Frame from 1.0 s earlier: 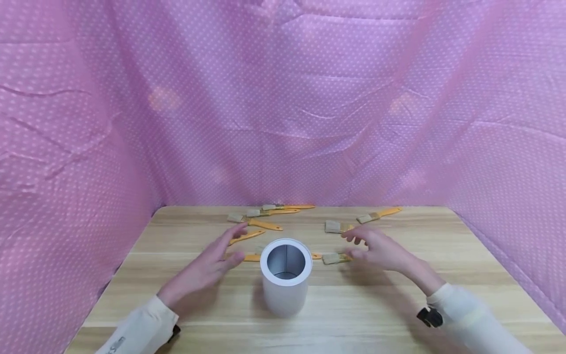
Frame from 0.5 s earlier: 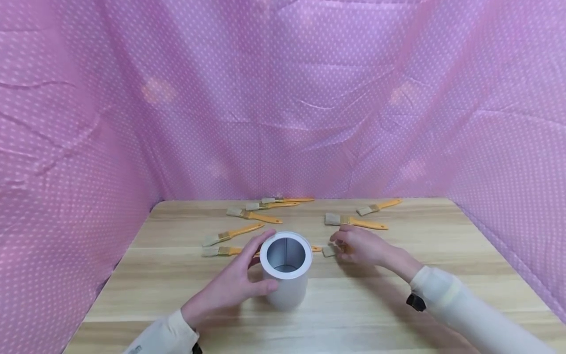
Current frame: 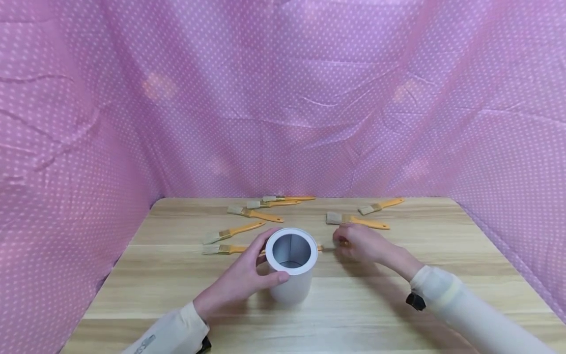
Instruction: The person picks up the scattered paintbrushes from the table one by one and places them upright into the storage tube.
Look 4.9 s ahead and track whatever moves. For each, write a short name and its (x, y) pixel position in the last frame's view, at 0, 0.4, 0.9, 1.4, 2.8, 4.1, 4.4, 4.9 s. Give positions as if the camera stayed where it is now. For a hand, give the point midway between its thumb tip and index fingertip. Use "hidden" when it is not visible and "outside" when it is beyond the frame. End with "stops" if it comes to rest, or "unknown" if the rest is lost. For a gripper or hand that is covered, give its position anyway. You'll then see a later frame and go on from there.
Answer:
orange-handled paintbrush: (343, 247) (347, 226) (312, 197) (286, 240) (306, 258) stops
wide orange-handled paintbrush: (356, 221) (356, 221) (356, 221) (356, 221) (356, 221) (351, 221) (353, 211) (345, 197)
left hand: (280, 250) (283, 249) (284, 248) (286, 248) (289, 250) stops
right hand: (334, 246) (329, 217) (307, 184) (280, 228) (333, 199) (344, 224) (344, 217) (331, 199)

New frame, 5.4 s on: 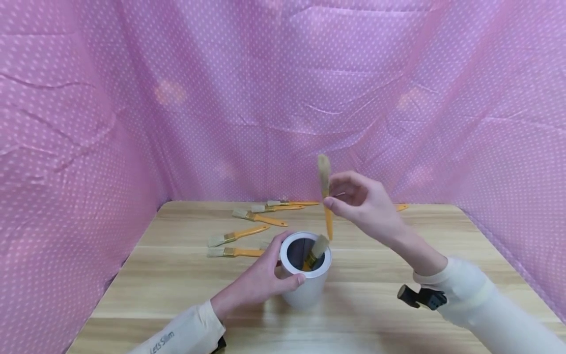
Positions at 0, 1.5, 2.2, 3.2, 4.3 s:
wide orange-handled paintbrush: (327, 199) (311, 260) (304, 263) stops
orange-handled paintbrush: (400, 207) (400, 207) (400, 207) (400, 207) (386, 219)
right hand: (321, 196) (308, 264) (318, 240) (366, 214) (376, 218)

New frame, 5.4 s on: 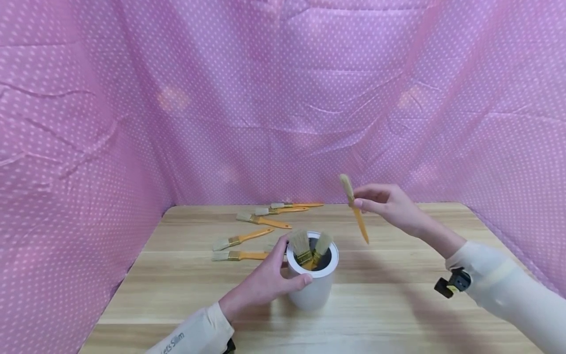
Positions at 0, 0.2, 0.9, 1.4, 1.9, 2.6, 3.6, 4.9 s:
orange-handled paintbrush: (356, 208) (346, 206) (307, 246) (306, 255) (320, 264) stops
orange-handled paintbrush: (297, 205) (297, 205) (297, 205) (297, 205) (297, 205) (297, 205) (301, 209) (314, 201)
right hand: (349, 200) (341, 197) (308, 242) (297, 252) (308, 230) (312, 206) (309, 215) (318, 211)

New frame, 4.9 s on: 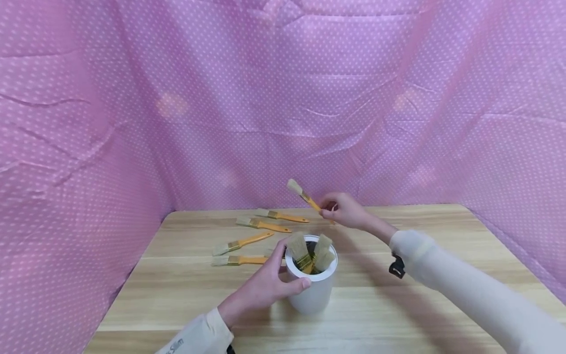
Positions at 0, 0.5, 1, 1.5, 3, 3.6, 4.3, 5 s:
orange-handled paintbrush: (312, 203) (328, 184) (318, 210) (320, 225) (309, 250) stops
orange-handled paintbrush: (282, 215) (282, 215) (282, 215) (282, 215) (282, 215) (277, 215) (282, 213) (290, 206)
right hand: (316, 212) (323, 203) (311, 226) (309, 233) (293, 212) (268, 212) (272, 219) (282, 206)

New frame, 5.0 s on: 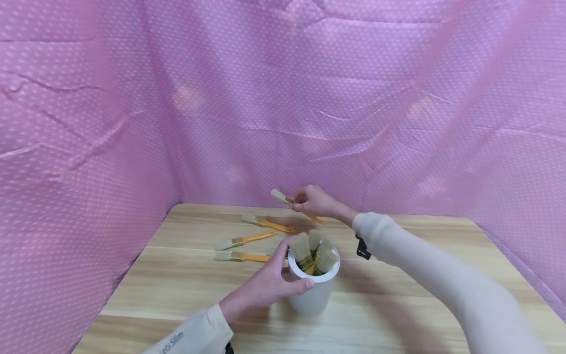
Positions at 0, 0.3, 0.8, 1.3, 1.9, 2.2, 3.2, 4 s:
orange-handled paintbrush: (297, 206) (305, 204) (329, 195) (318, 226) (302, 249) (301, 256) (306, 262) hidden
right hand: (288, 206) (297, 203) (324, 196) (315, 220) (298, 244) (296, 247) (307, 241) (301, 217)

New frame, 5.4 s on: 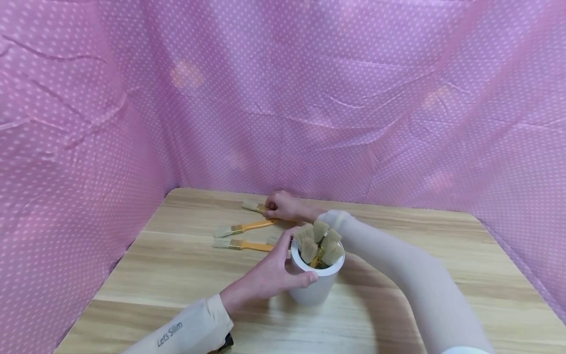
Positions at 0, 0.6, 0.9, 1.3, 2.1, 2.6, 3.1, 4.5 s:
white storage tube: (315, 267) (315, 268) (315, 268) (317, 268) (317, 267) (316, 268) (319, 271) (343, 269)
orange-handled paintbrush: (268, 209) (294, 192) (313, 187) (349, 192) (336, 252) (331, 262) (336, 271) hidden
left hand: (306, 249) (307, 249) (307, 249) (308, 249) (308, 248) (308, 250) (309, 252) (297, 229)
right hand: (262, 212) (285, 192) (304, 187) (336, 190) (325, 251) (322, 255) (320, 262) (351, 256)

